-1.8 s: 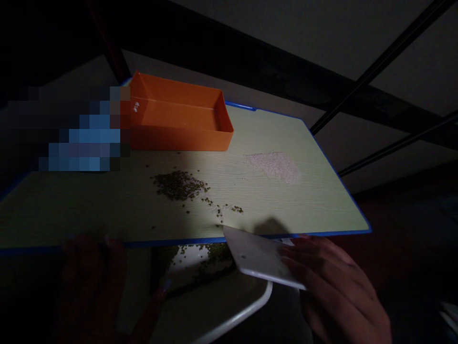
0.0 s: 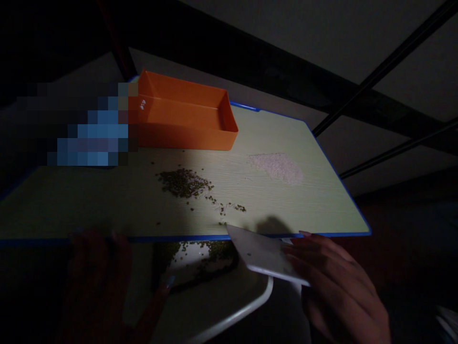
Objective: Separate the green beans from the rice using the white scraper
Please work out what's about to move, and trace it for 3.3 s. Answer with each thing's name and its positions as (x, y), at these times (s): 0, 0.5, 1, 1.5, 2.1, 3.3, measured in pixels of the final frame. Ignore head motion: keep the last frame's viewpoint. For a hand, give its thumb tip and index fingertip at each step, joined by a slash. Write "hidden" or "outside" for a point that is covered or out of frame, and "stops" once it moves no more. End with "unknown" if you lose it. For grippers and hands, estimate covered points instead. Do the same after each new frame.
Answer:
white plastic scraper: (266, 254) (270, 257) (266, 258) (259, 255) hidden (284, 238)
right hand: (303, 282)/(289, 272) (313, 272)/(293, 269) (311, 273)/(288, 271) (303, 274)/(283, 274) unknown

